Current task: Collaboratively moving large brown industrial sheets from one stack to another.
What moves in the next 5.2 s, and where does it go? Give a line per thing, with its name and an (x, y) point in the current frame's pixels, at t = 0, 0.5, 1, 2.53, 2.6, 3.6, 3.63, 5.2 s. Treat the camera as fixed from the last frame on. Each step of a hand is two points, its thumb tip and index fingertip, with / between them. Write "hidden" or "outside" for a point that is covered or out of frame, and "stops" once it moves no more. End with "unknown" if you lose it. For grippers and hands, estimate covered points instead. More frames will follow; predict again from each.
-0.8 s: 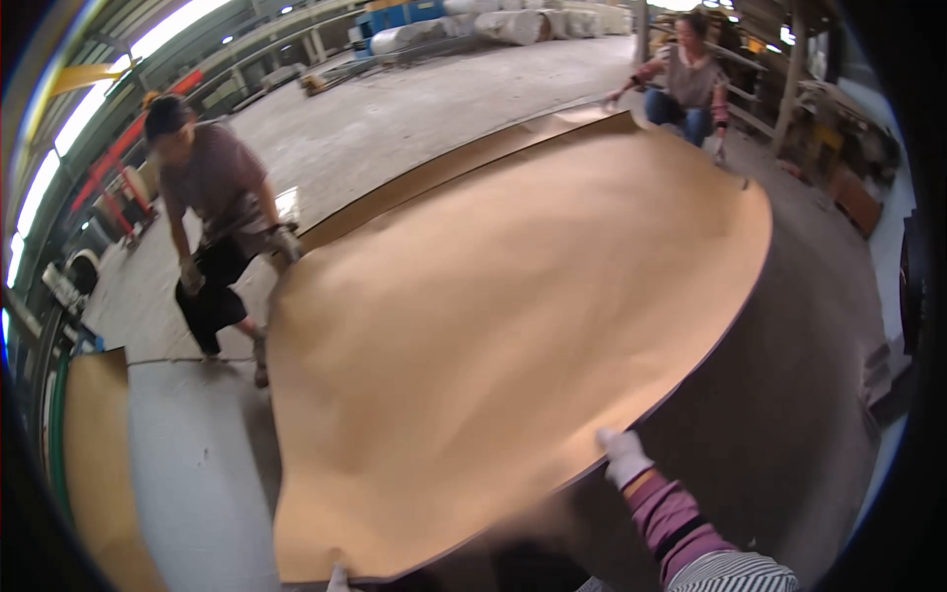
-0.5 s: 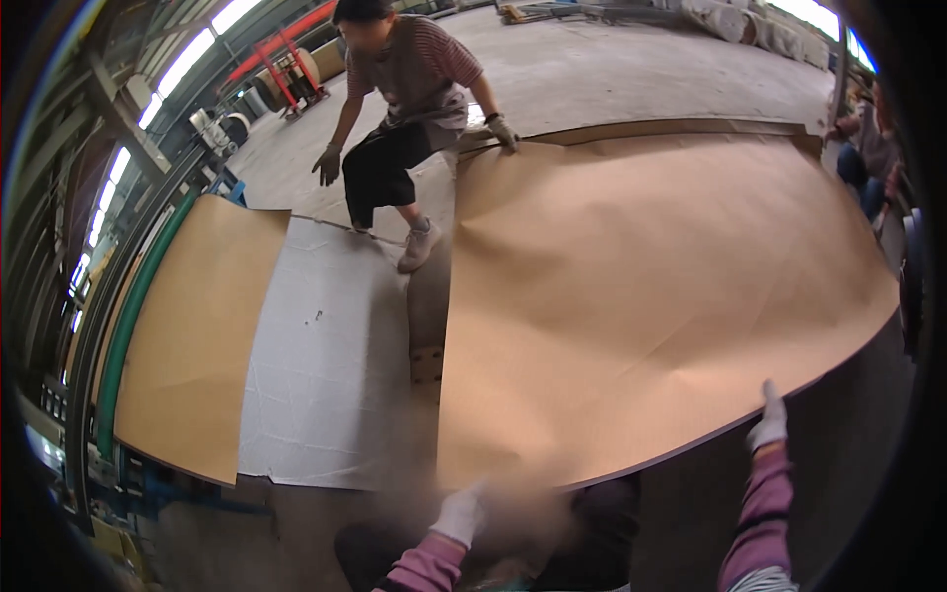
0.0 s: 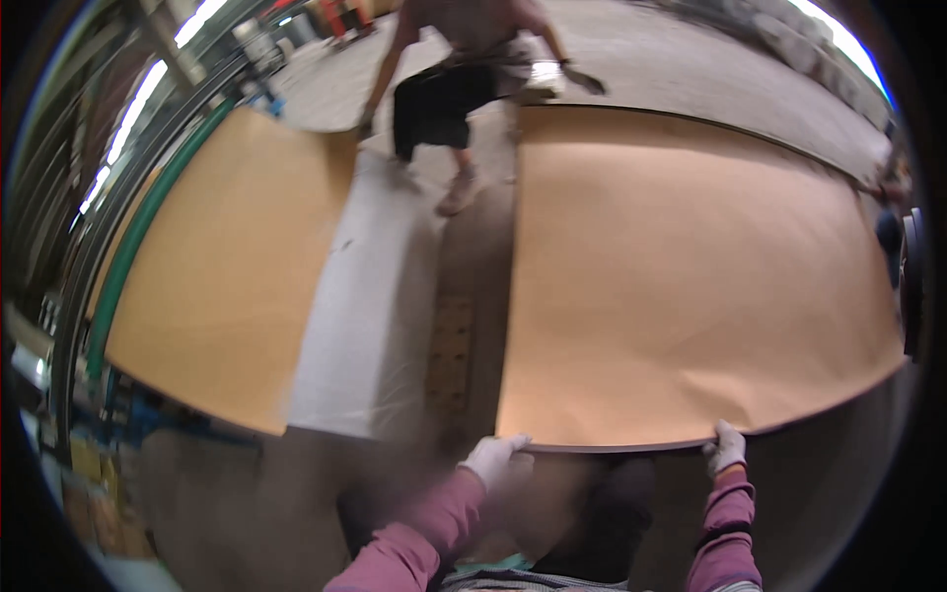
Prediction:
large brown sheet: (222, 266) (252, 286) (212, 272) (347, 307) (352, 302) (372, 331) (391, 328) (742, 322)
left hand: (524, 436)/(525, 447) (281, 422)/(299, 428) (291, 431)/(300, 414) (469, 482)/(494, 488) (480, 485)/(498, 484) (269, 427)/(289, 409) (259, 420)/(278, 405) (527, 469)/(538, 450)
right hand: (721, 421)/(720, 424) (719, 435)/(714, 451) (551, 510)/(549, 499) (544, 483)/(535, 473) (549, 486)/(542, 479) (743, 445)/(745, 442) (752, 432)/(756, 424) (833, 448)/(817, 439)

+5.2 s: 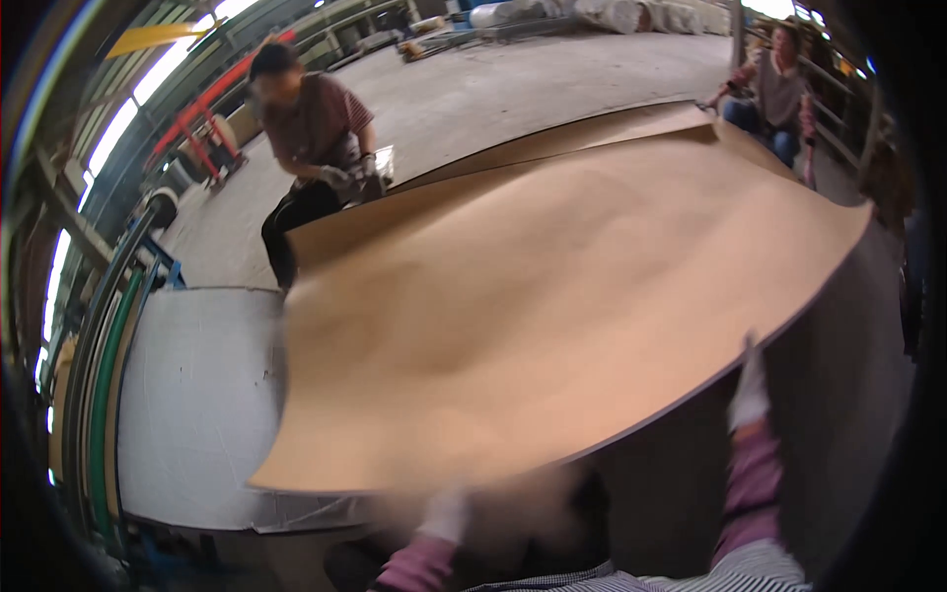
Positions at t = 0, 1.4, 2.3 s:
large brown sheet: (540, 303) (469, 338) (469, 338)
large brown sheet: hidden (194, 418) (212, 439)
left hand: (464, 495)/(466, 478) (447, 477)/(425, 470) (246, 513)/(255, 510)
right hand: (750, 335)/(734, 336) (526, 442)/(517, 415) (461, 509)/(445, 490)

